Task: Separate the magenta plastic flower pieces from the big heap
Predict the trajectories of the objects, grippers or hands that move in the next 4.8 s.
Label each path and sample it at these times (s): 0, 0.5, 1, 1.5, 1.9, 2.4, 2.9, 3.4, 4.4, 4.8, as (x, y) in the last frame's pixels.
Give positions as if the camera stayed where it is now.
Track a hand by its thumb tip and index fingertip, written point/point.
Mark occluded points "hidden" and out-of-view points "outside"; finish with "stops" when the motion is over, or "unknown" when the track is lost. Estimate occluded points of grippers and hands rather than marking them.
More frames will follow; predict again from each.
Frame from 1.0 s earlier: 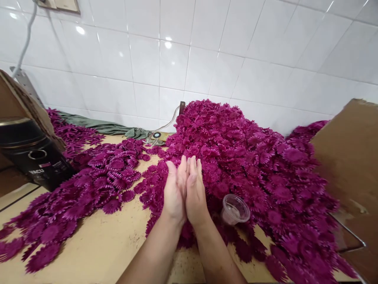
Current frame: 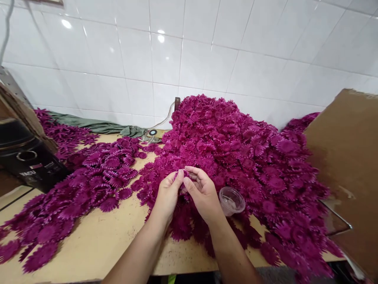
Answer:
small stack of magenta flower pieces: (185, 175) (187, 176) (187, 178) (188, 177) (189, 177) (186, 179) (185, 176) (176, 180) stops
left hand: (186, 170)/(190, 176) (191, 174)/(185, 184) (189, 178)/(190, 183) (195, 183)/(195, 190) (189, 179)/(190, 178) (189, 175)/(185, 188) (189, 178)/(192, 186) (180, 179)/(180, 184) (180, 178)/(182, 182) (178, 175)/(180, 183)
right hand: (185, 179)/(185, 169) (188, 181)/(189, 168) (185, 181)/(182, 170) (192, 165)/(193, 182) (198, 160)/(195, 160) (183, 183)/(180, 175) (186, 172)/(185, 184) (207, 154)/(206, 145) (186, 157)/(181, 162) (178, 173)/(177, 163)

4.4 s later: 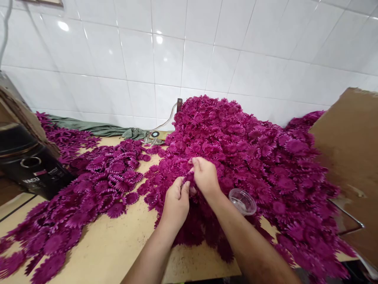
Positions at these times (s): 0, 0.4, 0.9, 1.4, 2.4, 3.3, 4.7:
small stack of magenta flower pieces: (189, 180) (187, 181) (194, 181) (196, 182) (202, 182) (202, 184) (179, 179)
left hand: (191, 181)/(193, 186) (188, 178)/(190, 186) (199, 182)/(198, 186) (198, 182)/(192, 183) (207, 184)/(201, 189) (211, 187)/(207, 196) (184, 180)/(181, 184)
right hand: (194, 159)/(189, 165) (188, 176)/(186, 165) (196, 168)/(194, 179) (214, 166)/(208, 157) (221, 160)/(213, 162) (203, 177)/(201, 182) (218, 164)/(214, 170)

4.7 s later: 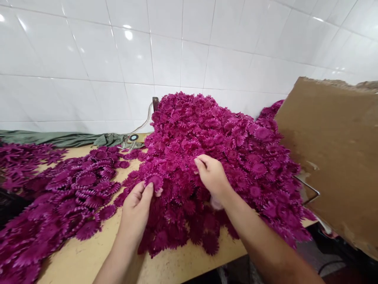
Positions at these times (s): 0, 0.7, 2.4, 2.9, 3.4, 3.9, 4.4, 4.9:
clear plastic cup: (217, 202) (217, 202) (168, 208) (197, 196) stops
small stack of magenta flower pieces: (154, 182) (123, 204) (71, 238) (115, 216) (162, 194) (159, 195) (161, 183) (162, 186)
left hand: (158, 183)/(157, 187) (131, 207)/(126, 201) (79, 237)/(78, 233) (119, 217)/(118, 221) (163, 189)/(158, 204) (165, 191)/(163, 201) (163, 177)/(160, 192) (167, 181)/(162, 191)
right hand: (195, 160)/(192, 167) (230, 178)/(230, 166) (167, 217)/(170, 189) (193, 205)/(197, 180) (159, 201)/(162, 190) (182, 158)/(180, 164) (156, 187)/(157, 180) (183, 155)/(184, 146)

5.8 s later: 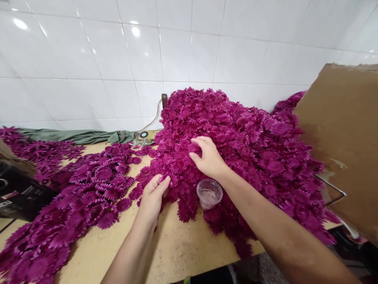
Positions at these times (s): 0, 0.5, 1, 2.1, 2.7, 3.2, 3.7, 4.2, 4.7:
small stack of magenta flower pieces: (169, 181) (177, 178) (177, 177) (178, 175) (177, 175) (178, 177) (178, 176) (173, 176) (176, 180)
left hand: (174, 178)/(167, 187) (180, 178)/(181, 184) (179, 178)/(176, 184) (180, 178)/(179, 184) (181, 180)/(179, 184) (181, 181)/(178, 184) (179, 181)/(177, 186) stops
right hand: (190, 155)/(188, 145) (177, 171)/(177, 179) (187, 160)/(180, 149) (174, 173)/(176, 180) (174, 175)/(172, 172) (182, 157)/(179, 162) (173, 175)/(174, 178) (173, 164)/(172, 160) (177, 157)/(179, 169)

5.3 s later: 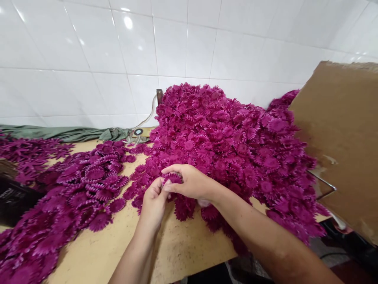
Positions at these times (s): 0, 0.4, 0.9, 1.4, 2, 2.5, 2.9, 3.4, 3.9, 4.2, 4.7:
small stack of magenta flower pieces: (172, 179) (170, 178) (169, 180) (168, 176) (169, 179) (166, 178) (163, 182) (164, 182) (166, 182) (166, 182) (160, 181)
left hand: (174, 180)/(168, 190) (168, 176)/(168, 191) (172, 178)/(171, 181) (174, 180)/(168, 193) (173, 187)/(174, 188) (168, 181)/(172, 191) (170, 183)/(169, 193) (170, 183)/(171, 187) (167, 188)/(170, 192) (169, 187)/(172, 194) (162, 181)/(166, 197)
right hand: (165, 187)/(159, 174) (167, 182)/(160, 181) (181, 155)/(178, 157) (169, 165)/(168, 170) (167, 180)/(162, 176) (162, 167)/(168, 177) (180, 149)/(176, 154) (182, 153)/(181, 155) (162, 181)/(157, 174) (163, 173)/(167, 180) (177, 147)/(176, 155)

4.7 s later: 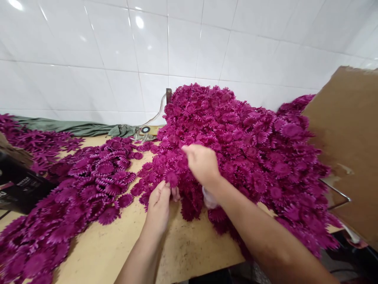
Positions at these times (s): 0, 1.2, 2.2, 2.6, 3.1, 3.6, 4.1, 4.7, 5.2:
small stack of magenta flower pieces: (172, 180) (178, 176) (191, 179) (189, 178) (187, 199) (189, 190) (189, 186) (193, 194) (198, 193)
left hand: (174, 181)/(177, 197) (175, 182)/(170, 174) (166, 170)/(163, 161) (188, 180)/(188, 177) (153, 157)/(152, 163) (180, 179)/(181, 173) (186, 186)/(187, 189) (171, 171)/(172, 166) (192, 191)/(193, 195)
right hand: (188, 147)/(187, 155) (175, 179)/(171, 182) (186, 176)/(200, 185) (189, 173)/(194, 188) (191, 195)/(200, 206) (192, 187)/(196, 197) (187, 189)/(191, 198) (196, 191)/(196, 195) (203, 186)/(202, 203)

